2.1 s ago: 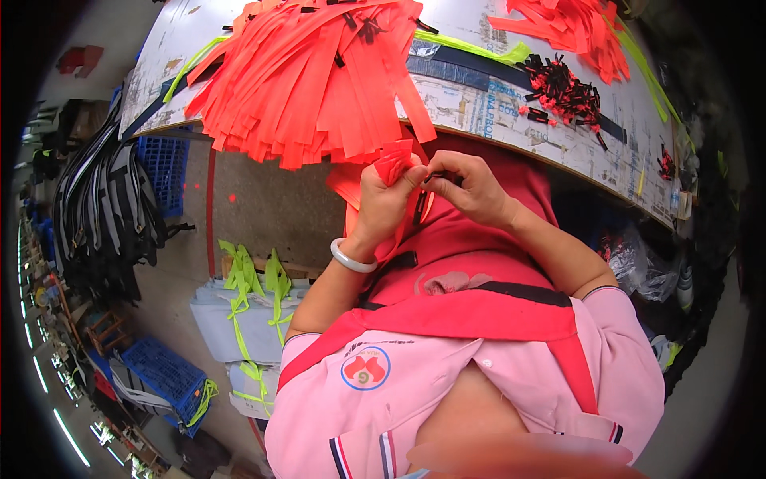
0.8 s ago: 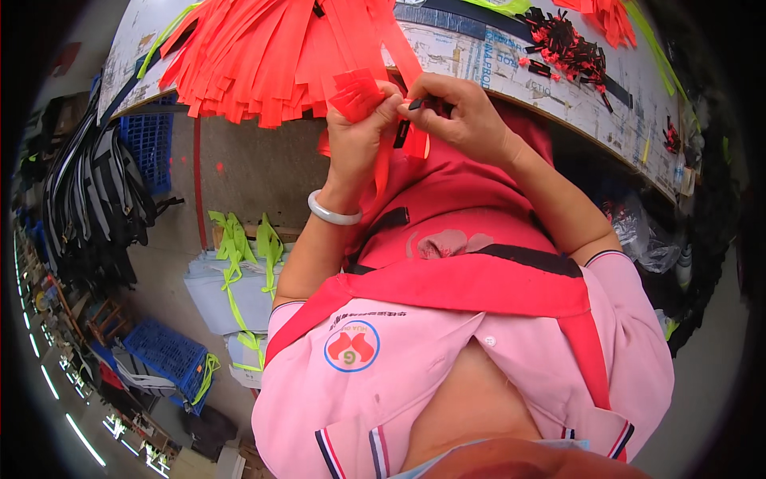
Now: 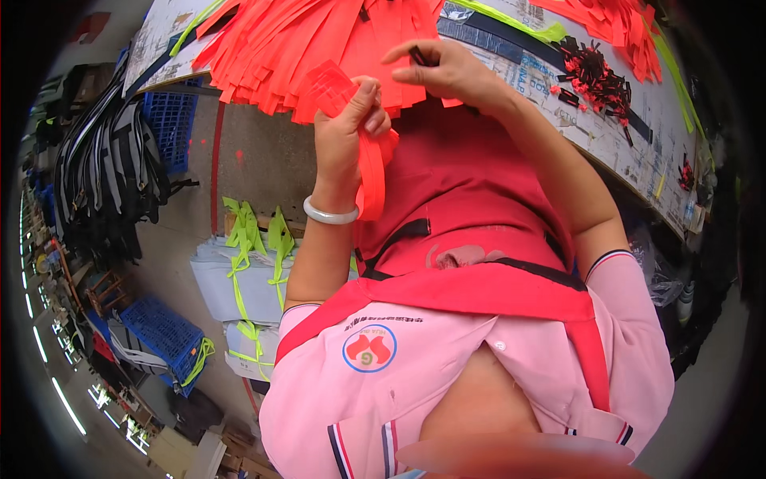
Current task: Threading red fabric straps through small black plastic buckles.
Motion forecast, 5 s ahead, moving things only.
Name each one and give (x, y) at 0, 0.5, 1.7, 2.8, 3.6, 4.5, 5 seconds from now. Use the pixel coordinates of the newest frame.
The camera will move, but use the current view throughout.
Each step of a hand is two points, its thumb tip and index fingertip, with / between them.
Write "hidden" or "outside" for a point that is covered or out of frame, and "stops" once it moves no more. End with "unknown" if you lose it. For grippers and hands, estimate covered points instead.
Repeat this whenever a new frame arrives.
bunch of red fabric straps: (349, 117) (406, 126) (405, 131) (434, 144) (413, 136) (423, 133) (434, 136)
small black buckle with red tip: hidden hidden hidden hidden (471, 113) (478, 147) (475, 149)
handful of black buckles: (423, 57) (445, 119) (490, 110) hidden (501, 162) (512, 174) (509, 181)
left hand: (368, 84)/(373, 81) (401, 80)/(444, 93) (419, 107)/(438, 115) (458, 121)/(460, 120) (444, 127)/(445, 122) (449, 126)/(455, 121) (458, 135)/(464, 130)
right hand: (397, 77)/(390, 69) (433, 123)/(429, 114) (466, 106)/(451, 100) (449, 131)/(447, 140) (479, 110)/(461, 96) (478, 116)/(467, 122) (471, 122)/(463, 126)

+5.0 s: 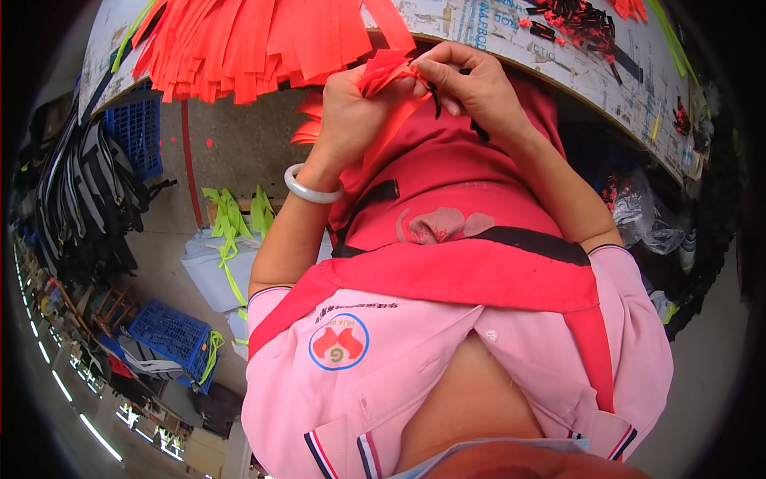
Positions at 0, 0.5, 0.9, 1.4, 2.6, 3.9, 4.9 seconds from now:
bunch of red fabric straps: (383, 89) (375, 92) (366, 81) (346, 83) (353, 86) (371, 94) (373, 95)
small black buckle with red tip: (433, 96) (427, 109) (416, 82) (403, 102) (404, 113) (414, 115) (401, 111)
handful of black buckles: (479, 127) (471, 130) (469, 104) (459, 75) (453, 78) (448, 90) (445, 87)
left hand: (411, 83)/(417, 76) (403, 85)/(410, 78) (397, 67)/(398, 53) (378, 75)/(389, 68) (388, 86)/(394, 79) (402, 97)/(406, 93) (406, 88)/(407, 72)
right hand: (423, 65)/(416, 72) (408, 74)/(417, 85) (418, 46)/(413, 49) (414, 83)/(413, 80) (416, 97)/(422, 95) (405, 97)/(409, 79) (405, 88)/(407, 76)

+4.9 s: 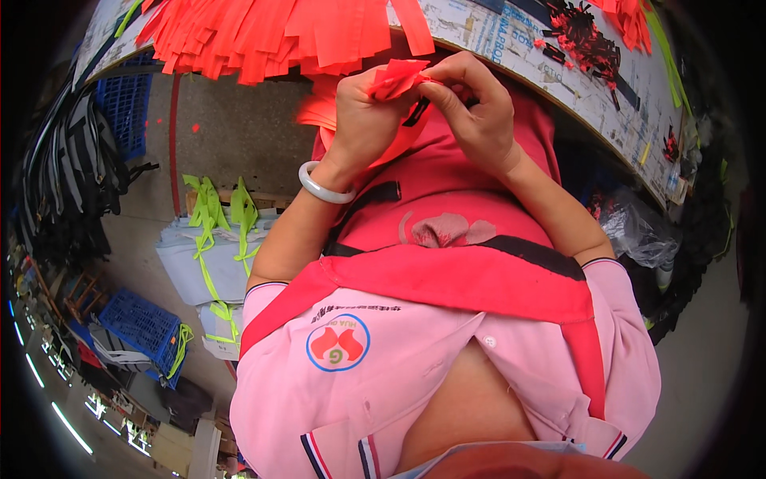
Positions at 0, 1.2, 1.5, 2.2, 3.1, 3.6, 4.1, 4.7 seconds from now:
bunch of red fabric straps: (390, 91) (386, 91) (377, 90) (332, 76) (346, 71) (354, 74) (372, 78) (380, 73)
small black buckle with red tip: (416, 111) (418, 113) (419, 104) (373, 148) hidden hidden hidden hidden
handful of black buckles: (464, 93) (461, 89) (464, 88) (412, 118) (408, 44) hidden hidden (463, 116)
left hand: (424, 89)/(427, 73) (415, 90)/(418, 85) (412, 85)/(415, 74) (360, 54)/(365, 44) (386, 72)/(386, 53) (371, 60)/(385, 54) (393, 76)/(394, 73) (412, 75)/(414, 80)
right hand: (425, 89)/(427, 77) (424, 91)/(423, 76) (428, 84)/(427, 76) (385, 132)/(372, 120) (372, 54)/(359, 37) (405, 52)/(403, 55) (418, 75)/(411, 75) (421, 65)/(417, 79)

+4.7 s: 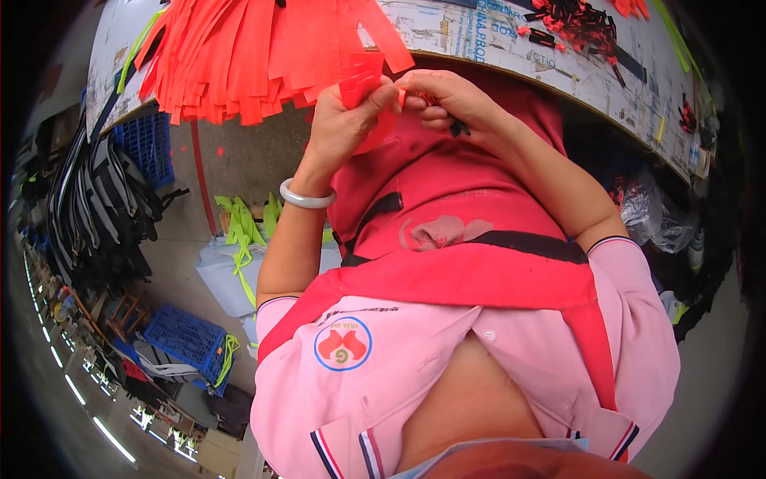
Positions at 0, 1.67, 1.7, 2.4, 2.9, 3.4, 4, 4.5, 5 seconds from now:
bunch of red fabric straps: (365, 98) (371, 103) (371, 104) (372, 104) (375, 109) (374, 109) (376, 109) (368, 110) (334, 100)
small black buckle with red tip: hidden hidden hidden hidden hidden (428, 113) (425, 115) (418, 122) (409, 112)
handful of black buckles: (455, 125) hidden hidden hidden hidden (452, 136) (454, 137) (449, 143) (444, 115)
left hand: (393, 96)/(397, 100) (392, 100)/(397, 96) (391, 100)/(396, 96) (393, 102)/(399, 104) (395, 107)/(401, 108) (398, 107)/(405, 105) (396, 110)/(403, 106) (391, 110)/(398, 107) (368, 92)/(375, 85)
right hand: (405, 80)/(403, 96) (404, 92)/(400, 87) (404, 94)/(400, 86) (406, 89)/(395, 84) (404, 89)/(401, 92) (408, 89)/(405, 95) (402, 95)/(403, 101) (396, 98)/(402, 110) (409, 73)/(400, 72)

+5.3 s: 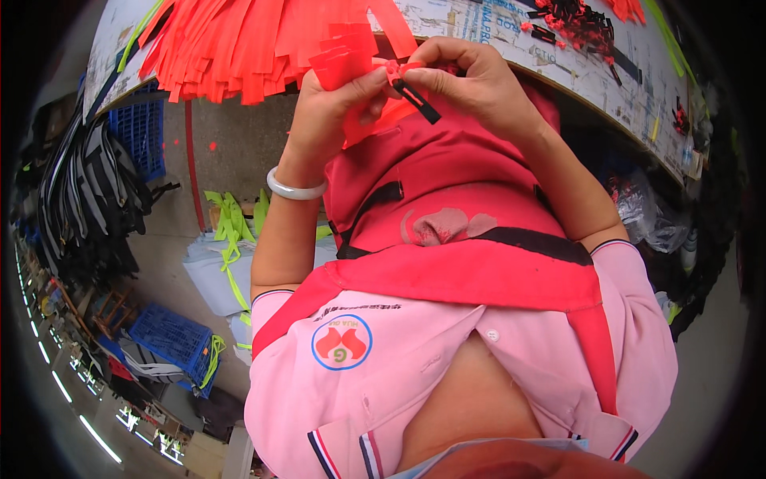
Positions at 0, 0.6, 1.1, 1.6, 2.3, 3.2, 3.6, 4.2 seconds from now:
bunch of red fabric straps: (351, 74) (355, 79) (355, 80) (365, 82) (373, 80) (380, 79) (377, 80) (372, 85)
small black buckle with red tip: (415, 99) (411, 113) (416, 110) (419, 105) (416, 106) (414, 105) (406, 108) (409, 114)
left hand: (380, 70)/(389, 69) (387, 80)/(391, 81) (390, 82)/(394, 81) (385, 87)/(389, 85) (397, 89)/(402, 80) (404, 81)/(408, 77) (399, 83)/(404, 75) (409, 82)/(408, 73)
right hand: (414, 78)/(409, 78) (410, 89)/(420, 90) (408, 88)/(415, 87) (398, 87)/(399, 73) (404, 84)/(405, 72) (407, 78)/(410, 69) (405, 80)/(406, 73) (380, 127)/(378, 118)

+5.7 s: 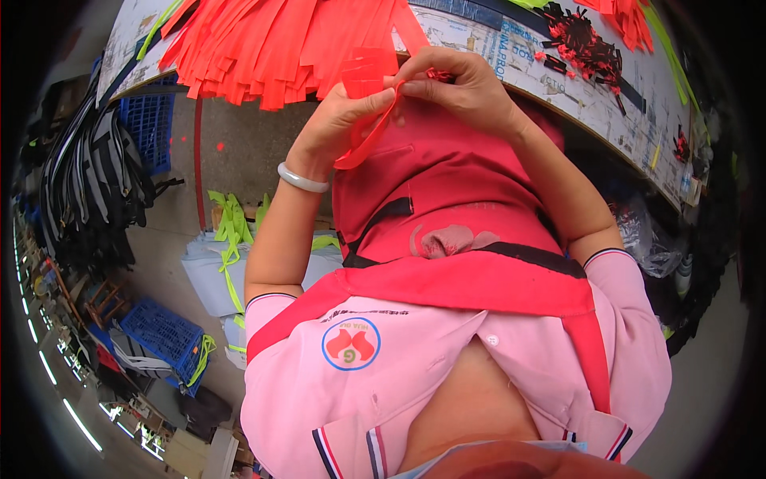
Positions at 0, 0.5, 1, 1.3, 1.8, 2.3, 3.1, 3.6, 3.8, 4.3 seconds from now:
bunch of red fabric straps: (370, 96) (378, 102) (378, 103) (413, 119) (403, 118) (385, 112) (379, 110) (379, 111) (388, 109) (388, 109)
small black buckle with red tip: hidden hidden hidden hidden hidden hidden (439, 70) (449, 121) (438, 128) (438, 134)
handful of black buckles: (440, 75) (454, 98) (465, 116) (456, 108) (482, 126) (486, 136) (494, 121) (481, 142) (477, 145) (478, 148)
left hand: (391, 90)/(402, 89) (404, 105)/(402, 103) (405, 93)/(408, 96) (444, 121)/(449, 116) (430, 118)/(432, 116) (415, 105)/(419, 104) (404, 98)/(410, 90) (408, 104)/(414, 99) (413, 110)/(418, 101) (413, 114)/(419, 106)
right hand: (408, 89)/(403, 83) (415, 105)/(418, 105) (443, 69)/(439, 81) (444, 57)/(436, 68) (464, 67)/(459, 80) (440, 101)/(431, 99) (470, 61)/(456, 74) (437, 91)/(427, 99) (431, 94)/(422, 98) (429, 103)/(424, 104)

